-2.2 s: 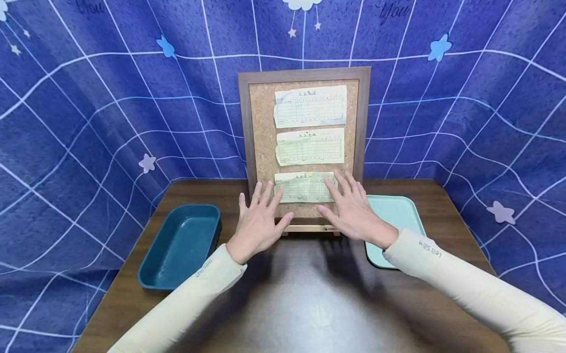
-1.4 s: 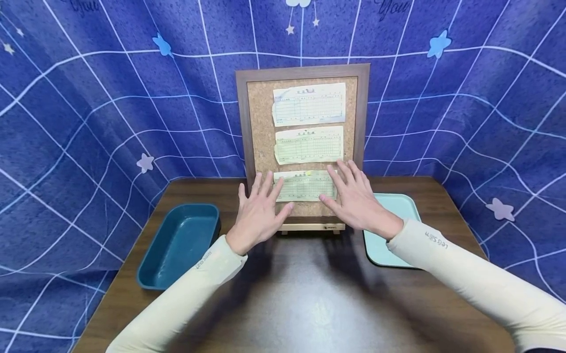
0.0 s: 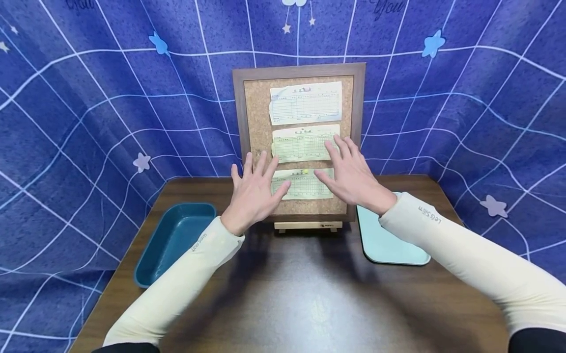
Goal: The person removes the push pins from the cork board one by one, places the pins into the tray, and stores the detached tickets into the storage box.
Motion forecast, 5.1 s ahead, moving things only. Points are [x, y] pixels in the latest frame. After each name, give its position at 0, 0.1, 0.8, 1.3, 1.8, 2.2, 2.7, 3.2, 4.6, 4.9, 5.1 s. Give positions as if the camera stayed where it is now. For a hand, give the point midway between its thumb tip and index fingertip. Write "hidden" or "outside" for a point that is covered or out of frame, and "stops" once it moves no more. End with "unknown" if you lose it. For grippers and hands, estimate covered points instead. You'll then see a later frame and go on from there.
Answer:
left hand: [277, 168] [278, 167] [275, 163] [273, 161] [273, 157] [271, 150] [266, 142] [265, 137] [262, 117] stops
right hand: [315, 155] [316, 154] [320, 143] [321, 136] [318, 133] [313, 130] [312, 126] [310, 123] [316, 110] stops

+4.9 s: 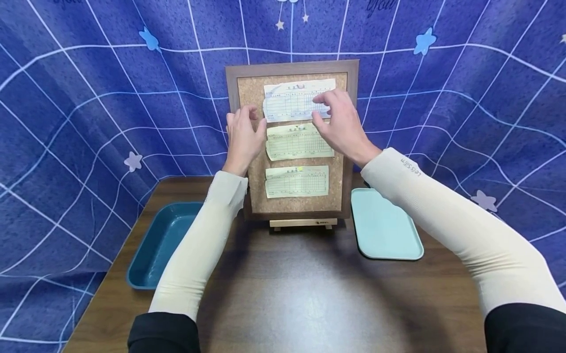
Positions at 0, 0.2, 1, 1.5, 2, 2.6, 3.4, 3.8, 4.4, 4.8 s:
right hand: [310, 107] [310, 104] [307, 99] [297, 92] stops

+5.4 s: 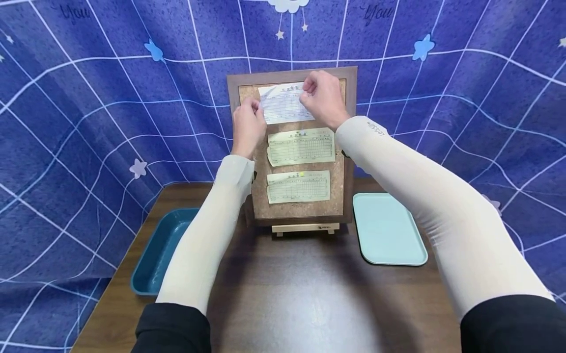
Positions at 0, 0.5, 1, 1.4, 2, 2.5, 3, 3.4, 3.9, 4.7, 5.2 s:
white ticket with blue print: [295, 102] [287, 102] [273, 104] [268, 103] [258, 104] [248, 107] [230, 109] [224, 115] [212, 117] [189, 126] [174, 144]
left hand: [255, 108] [247, 108] [233, 111] [226, 111] [213, 112] [203, 115] [185, 122] [178, 125] [164, 128] [141, 137] [129, 152]
right hand: [300, 92] [313, 93] [323, 97] [334, 92] [347, 97] [358, 101] [366, 108] [369, 113] [376, 117] [380, 134] [379, 145]

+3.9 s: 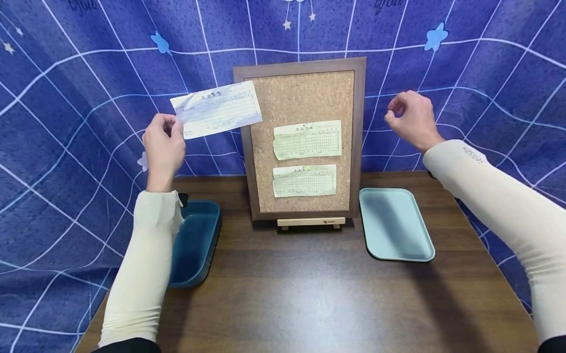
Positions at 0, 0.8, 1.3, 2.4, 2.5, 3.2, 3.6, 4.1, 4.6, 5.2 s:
white ticket with blue print: [218, 110] [194, 119] [180, 137] [167, 187] [168, 188] [175, 205] [175, 214] [183, 228] [191, 233] [192, 236]
left hand: [170, 122] [148, 131] [136, 146] [124, 188] [125, 189] [140, 206] [143, 218] [156, 228] [168, 242] [173, 253]
right hand: [385, 110] [389, 128] [387, 139] [389, 158] [389, 159] [393, 166] [391, 172] [390, 180] [388, 193] [385, 211]

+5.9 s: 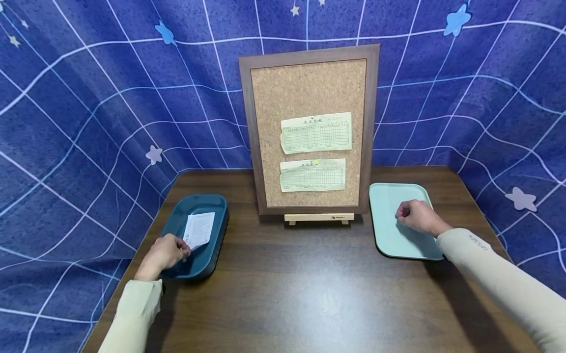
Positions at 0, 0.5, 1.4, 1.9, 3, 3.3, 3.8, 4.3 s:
left hand: [182, 254] [183, 250] [195, 233] [201, 222] [227, 206] [230, 204] [237, 199] [241, 196]
right hand: [395, 218] [394, 219] [394, 213] [392, 207] [377, 196] [374, 194] [369, 185] [363, 184]

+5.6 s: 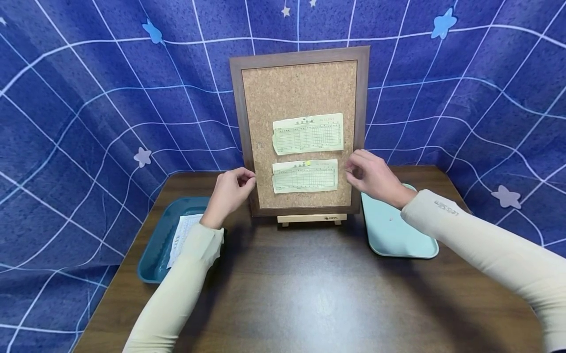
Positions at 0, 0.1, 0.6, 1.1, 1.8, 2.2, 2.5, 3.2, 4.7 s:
left hand: [248, 178] [249, 177] [252, 171] [256, 165] [261, 155] [263, 150] [264, 148] [269, 142] [271, 130]
right hand: [342, 171] [340, 171] [335, 165] [330, 159] [319, 147] [314, 140] [312, 136] [308, 128] [302, 123]

